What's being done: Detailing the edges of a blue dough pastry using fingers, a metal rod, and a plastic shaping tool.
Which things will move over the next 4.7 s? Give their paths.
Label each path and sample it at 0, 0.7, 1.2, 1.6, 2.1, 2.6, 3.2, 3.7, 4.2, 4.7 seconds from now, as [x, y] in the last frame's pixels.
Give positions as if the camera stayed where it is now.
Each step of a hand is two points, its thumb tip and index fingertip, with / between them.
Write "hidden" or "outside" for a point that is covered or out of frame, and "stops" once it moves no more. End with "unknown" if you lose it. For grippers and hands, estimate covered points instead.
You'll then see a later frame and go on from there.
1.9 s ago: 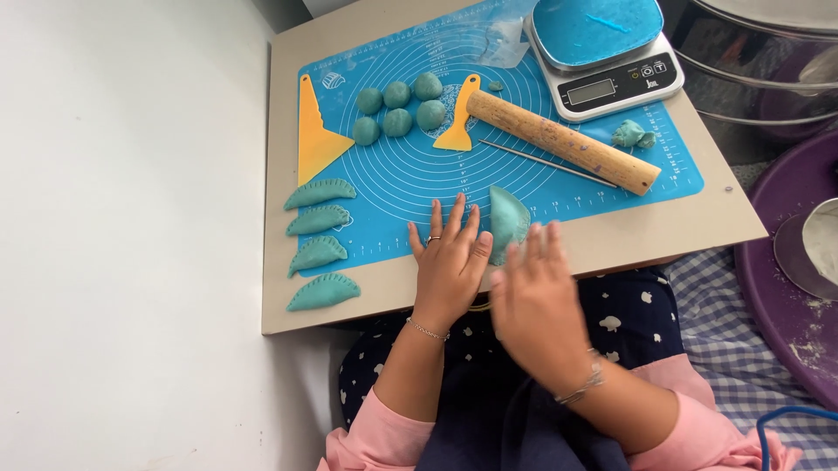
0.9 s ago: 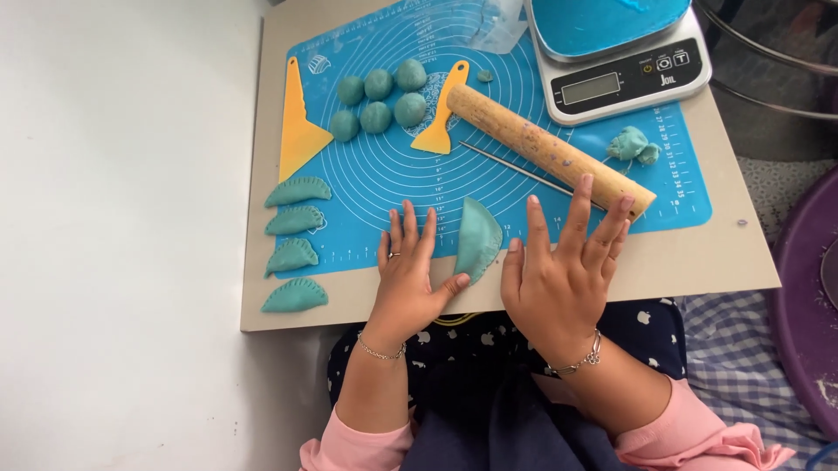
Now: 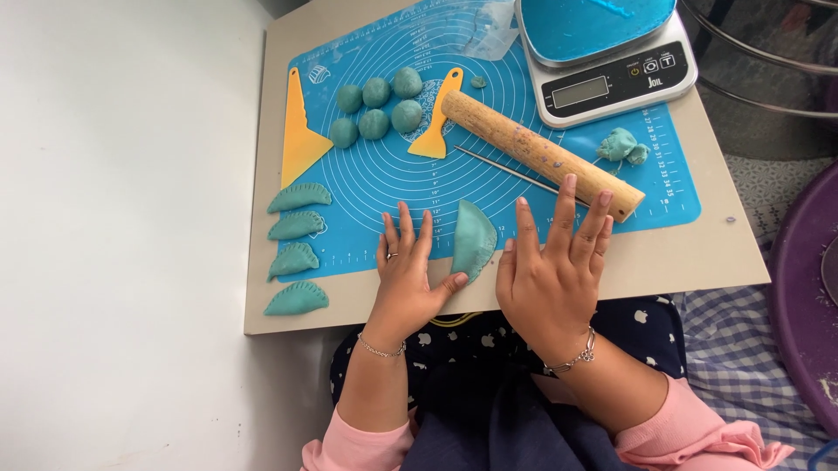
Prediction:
left hand: [472, 279]/[428, 213] [486, 271]/[431, 210] [491, 265]/[427, 208] [494, 263]/[426, 208] [495, 253]/[425, 205] [497, 241]/[436, 196] [493, 234]/[431, 195] [497, 220]/[431, 184] [442, 245]/[443, 215] [446, 244]/[457, 218]
right hand: [516, 242]/[521, 200] [519, 241]/[525, 195] [518, 242]/[526, 193] [519, 243]/[525, 196] [517, 243]/[524, 195] [516, 243]/[526, 196] [516, 242]/[526, 196] [519, 242]/[527, 194] [492, 259]/[508, 212] [471, 262]/[491, 216]

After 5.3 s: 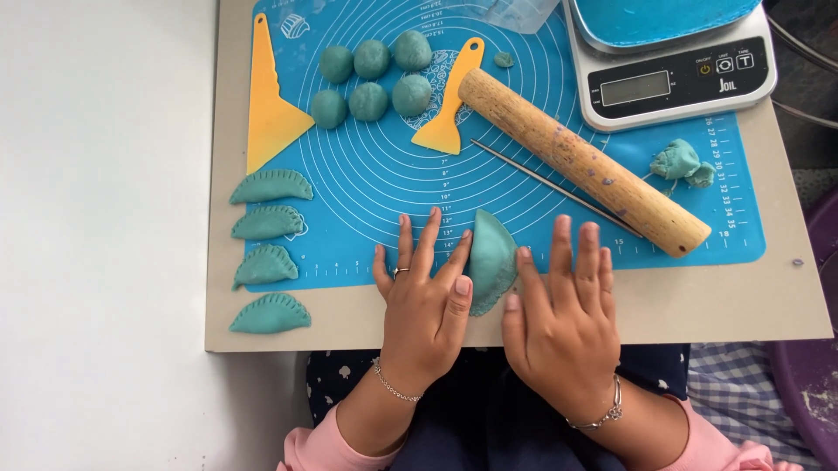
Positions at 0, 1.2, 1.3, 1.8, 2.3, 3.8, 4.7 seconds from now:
left hand: [466, 280]/[472, 235] [462, 280]/[471, 235] [462, 281]/[471, 236] [463, 280]/[472, 235] [462, 279]/[473, 236] [459, 276]/[467, 232] [500, 308]/[450, 226]
right hand: [512, 295]/[521, 248] [531, 300]/[547, 249] [503, 306]/[517, 253] [518, 311]/[522, 263] [519, 319]/[522, 270] [526, 299]/[531, 246] [555, 288]/[546, 241]

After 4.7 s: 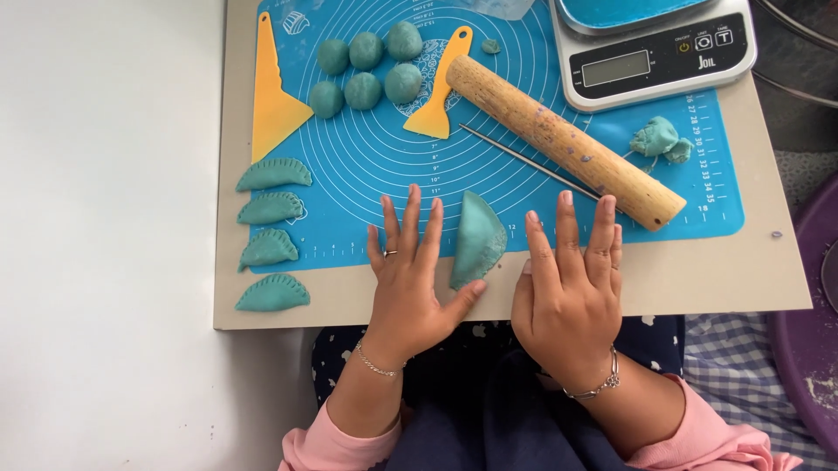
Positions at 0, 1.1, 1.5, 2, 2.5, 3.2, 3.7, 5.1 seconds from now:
left hand: [486, 283]/[437, 203] [470, 281]/[450, 210] [480, 290]/[451, 208] [490, 267]/[443, 191] [497, 259]/[446, 187] [495, 258]/[456, 186] [492, 261]/[451, 188] [505, 229]/[443, 172]
right hand: [536, 261]/[527, 216] [534, 267]/[524, 232] [535, 269]/[525, 234] [532, 270]/[523, 234] [530, 268]/[525, 233] stops

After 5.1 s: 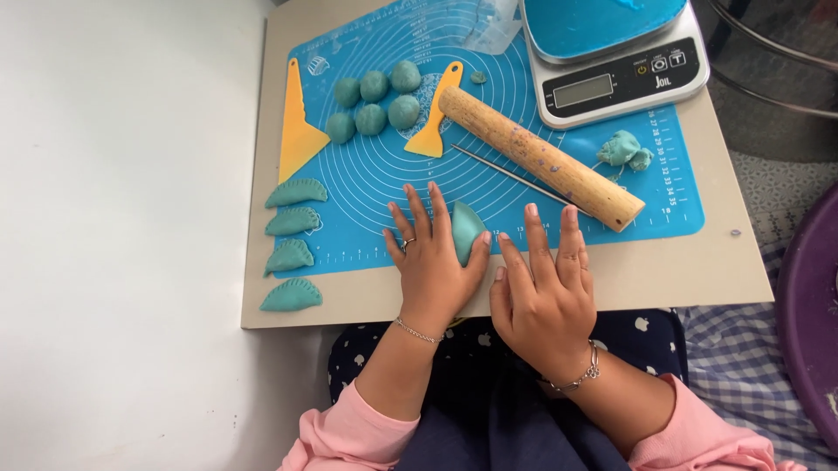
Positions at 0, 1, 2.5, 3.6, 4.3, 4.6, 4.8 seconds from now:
left hand: [486, 234]/[430, 186] [467, 231]/[419, 196] [479, 247]/[445, 208] [460, 261]/[469, 245] [467, 276]/[446, 230] [443, 243]/[453, 214] [447, 243]/[454, 223]
right hand: [505, 268]/[500, 237] [511, 271]/[505, 237] [510, 270]/[504, 236] [510, 271]/[504, 235] [486, 281]/[485, 262] [512, 271]/[502, 239] [494, 275]/[502, 232]

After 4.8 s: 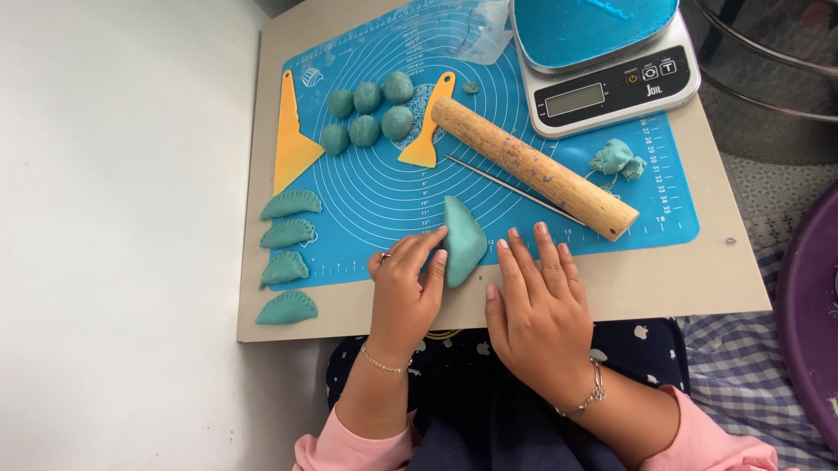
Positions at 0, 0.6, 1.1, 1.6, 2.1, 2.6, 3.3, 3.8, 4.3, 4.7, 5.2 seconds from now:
blue half-moon dough pastry: [462, 242] [459, 246] [457, 243] [456, 243] [462, 241] [460, 241] [467, 238] [472, 259] [470, 267] stops
left hand: [443, 255]/[449, 233] [444, 255]/[450, 219] [443, 254]/[454, 219] [438, 253]/[454, 222] [440, 254]/[454, 223] [440, 251]/[453, 220] [447, 259]/[448, 221] [441, 266]/[465, 243] [432, 319]/[408, 271] [472, 297]/[421, 253] [432, 315]/[421, 255]
right hand: [490, 287]/[497, 244] [423, 289]/[484, 240] [405, 300]/[475, 242] [427, 282]/[479, 239] [433, 290]/[493, 248] [404, 303]/[466, 259] [506, 239]/[500, 204] [459, 268]/[467, 235] [463, 274]/[475, 262] [462, 266]/[465, 254] [480, 257]/[474, 244]

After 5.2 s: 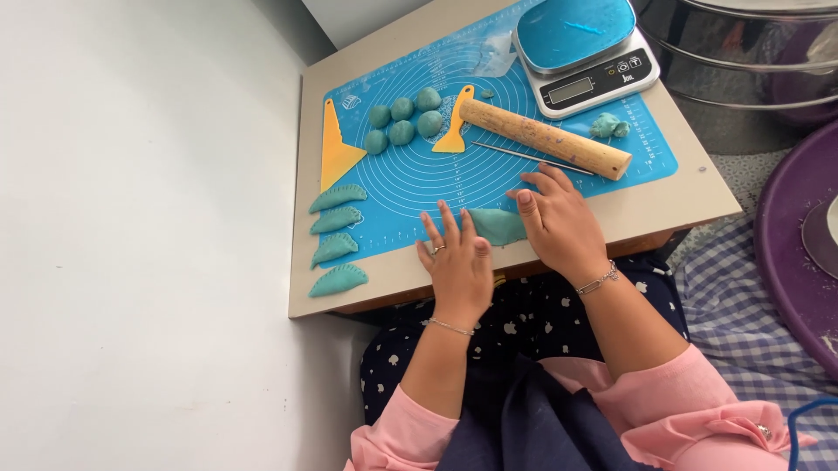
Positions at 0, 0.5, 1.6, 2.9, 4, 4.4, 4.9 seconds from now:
left hand: [485, 238]/[463, 212] [488, 242]/[470, 209] [502, 253]/[464, 211] [524, 259]/[469, 213] [504, 250]/[461, 209] [510, 252]/[462, 209] [540, 262]/[472, 213]
right hand: [519, 190]/[507, 199] [515, 190]/[509, 198] [511, 192]/[510, 195] [499, 199]/[506, 177] stops

